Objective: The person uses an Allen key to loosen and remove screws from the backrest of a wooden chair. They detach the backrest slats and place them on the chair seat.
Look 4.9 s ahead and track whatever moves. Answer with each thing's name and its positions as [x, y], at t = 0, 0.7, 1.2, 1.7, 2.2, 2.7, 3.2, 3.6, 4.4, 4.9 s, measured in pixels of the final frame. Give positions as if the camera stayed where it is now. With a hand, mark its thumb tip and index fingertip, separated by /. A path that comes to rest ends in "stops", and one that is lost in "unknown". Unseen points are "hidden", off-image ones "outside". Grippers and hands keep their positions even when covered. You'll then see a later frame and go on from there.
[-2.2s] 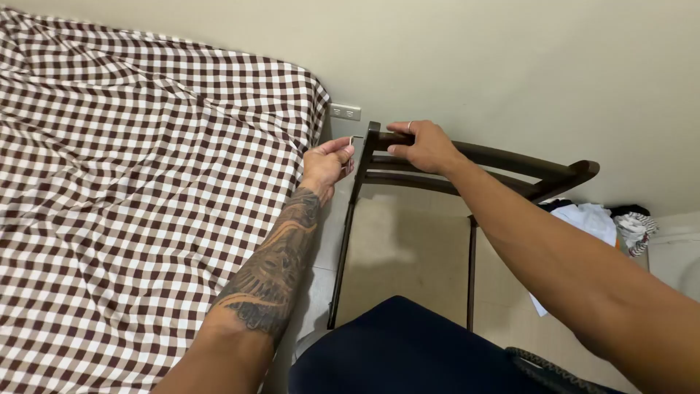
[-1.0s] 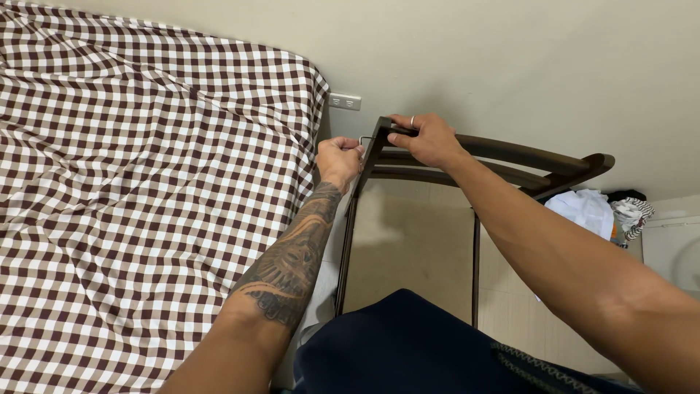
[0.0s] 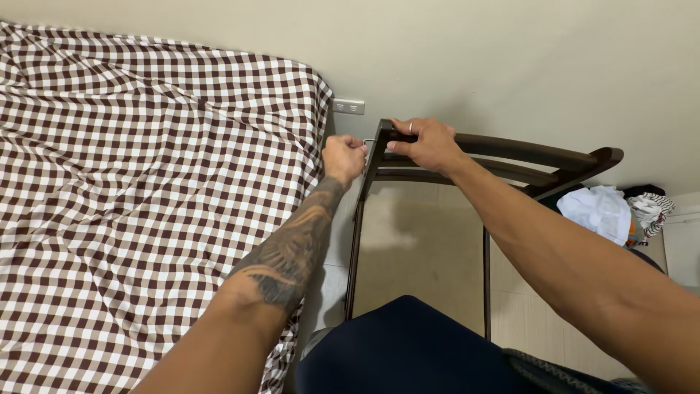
silver Allen key: [365, 142] [367, 140] [367, 142] [365, 140] [360, 146] [364, 140] [361, 144] [359, 147] [377, 145] [355, 131]
dark metal screw: [373, 140] [375, 139] [373, 140] [372, 139] [368, 145] [370, 140] [370, 145] [367, 142] [386, 128] [377, 138]
left hand: [365, 146]/[362, 146] [366, 156]/[358, 148] [366, 138]/[364, 154] [371, 155]/[362, 151] [359, 144]/[366, 148] [361, 150]/[363, 142] [362, 132]/[365, 135] [359, 160]/[361, 165] [385, 114]/[383, 130] [372, 141]/[371, 141]
right hand: [390, 147]/[392, 124] [390, 153]/[395, 130] [388, 155]/[391, 125] [388, 156]/[391, 123] [390, 161]/[387, 126] [388, 158]/[392, 125] [389, 160]/[390, 126] [390, 147]/[390, 118] [433, 158]/[417, 148] [423, 152]/[406, 140]

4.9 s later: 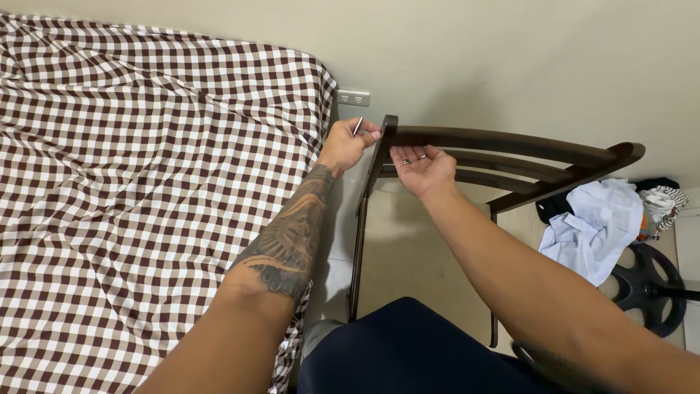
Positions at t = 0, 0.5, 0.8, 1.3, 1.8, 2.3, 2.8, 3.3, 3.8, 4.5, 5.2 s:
left hand: [374, 137]/[373, 136] [373, 125]/[376, 137] [380, 121]/[381, 135] [377, 130]/[379, 135] [372, 125]/[375, 127] [374, 128]/[377, 130] [378, 118]/[374, 140] stops

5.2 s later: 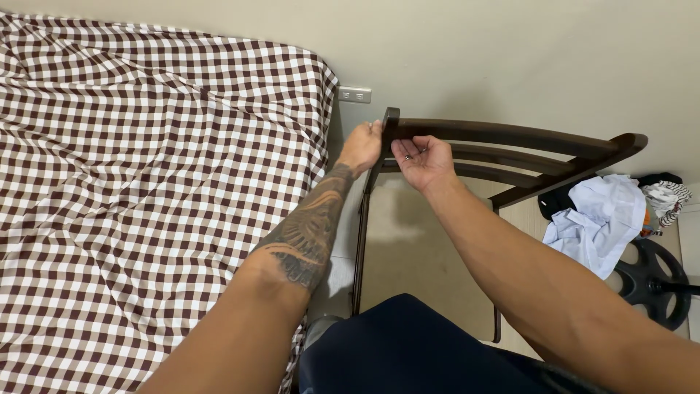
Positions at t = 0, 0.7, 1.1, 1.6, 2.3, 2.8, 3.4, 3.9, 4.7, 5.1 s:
silver Allen key: [371, 127] [366, 125] hidden hidden [348, 161] [365, 148] [383, 118] [435, 140] [526, 178] [592, 172]
dark metal screw: hidden hidden hidden [378, 134] [362, 172] hidden hidden hidden hidden hidden
left hand: [378, 121]/[376, 134] [374, 120]/[373, 133] [376, 124]/[377, 129] [375, 128]/[377, 132] [369, 150]/[363, 164] [395, 145]/[376, 130] [400, 148]/[389, 125] [381, 137]/[360, 138] [496, 156]/[519, 152] [584, 170]/[558, 176]
right hand: [417, 138]/[412, 137] [418, 136]/[412, 131] [417, 137]/[413, 133] [416, 138]/[413, 135] [416, 139]/[412, 137] [420, 109]/[418, 112] [412, 113]/[411, 117] [423, 118]/[413, 144] [537, 193]/[529, 170] [606, 149]/[592, 154]

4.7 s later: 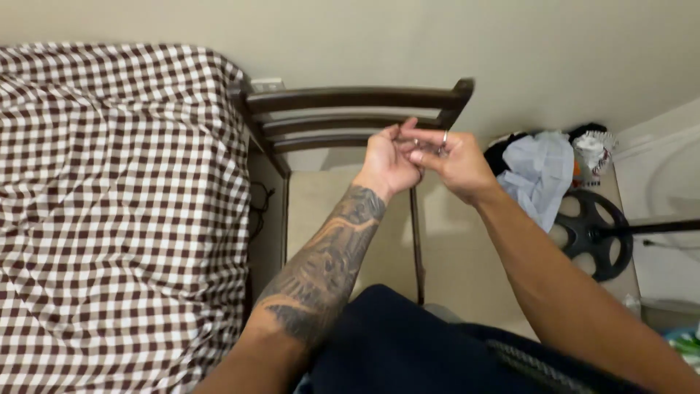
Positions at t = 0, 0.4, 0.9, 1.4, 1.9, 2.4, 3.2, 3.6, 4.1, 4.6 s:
silver Allen key: [417, 144] [482, 127] [463, 143] [457, 142] [449, 145] [455, 147] [455, 146] [455, 142] stops
left hand: [396, 129]/[416, 121] [473, 126]/[459, 137] [440, 148]/[433, 121] [439, 148]/[437, 120] [439, 147]/[437, 121] [439, 147]/[437, 118] [439, 145]/[435, 119] [438, 145]/[433, 121] [436, 146]/[434, 118] [439, 144]/[436, 114]
right hand: [414, 156]/[405, 136] [486, 103]/[480, 110] [460, 124]/[456, 124] [453, 123]/[450, 125] [453, 123]/[450, 127] [454, 127]/[451, 130] [454, 123]/[450, 126] [455, 127]/[448, 129] [450, 133]/[448, 133] [454, 143]/[456, 144]

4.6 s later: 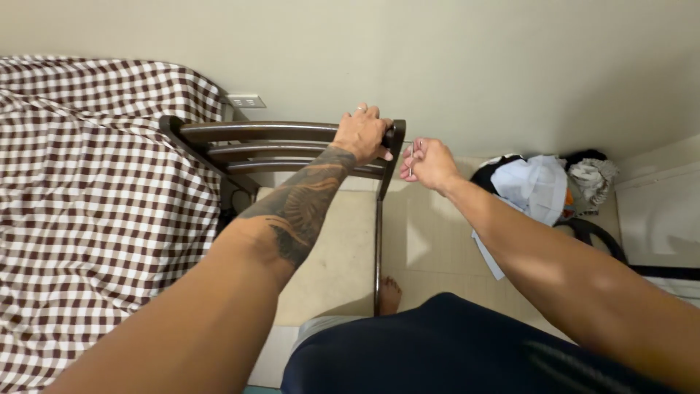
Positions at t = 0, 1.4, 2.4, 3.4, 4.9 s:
left hand: [390, 160]/[390, 130] [376, 148]/[379, 142] [376, 141]/[382, 140] [374, 128]/[385, 135] [381, 116]/[386, 138]
right hand: [409, 160]/[411, 161] [421, 139]/[413, 143] [409, 138]/[405, 139] stops

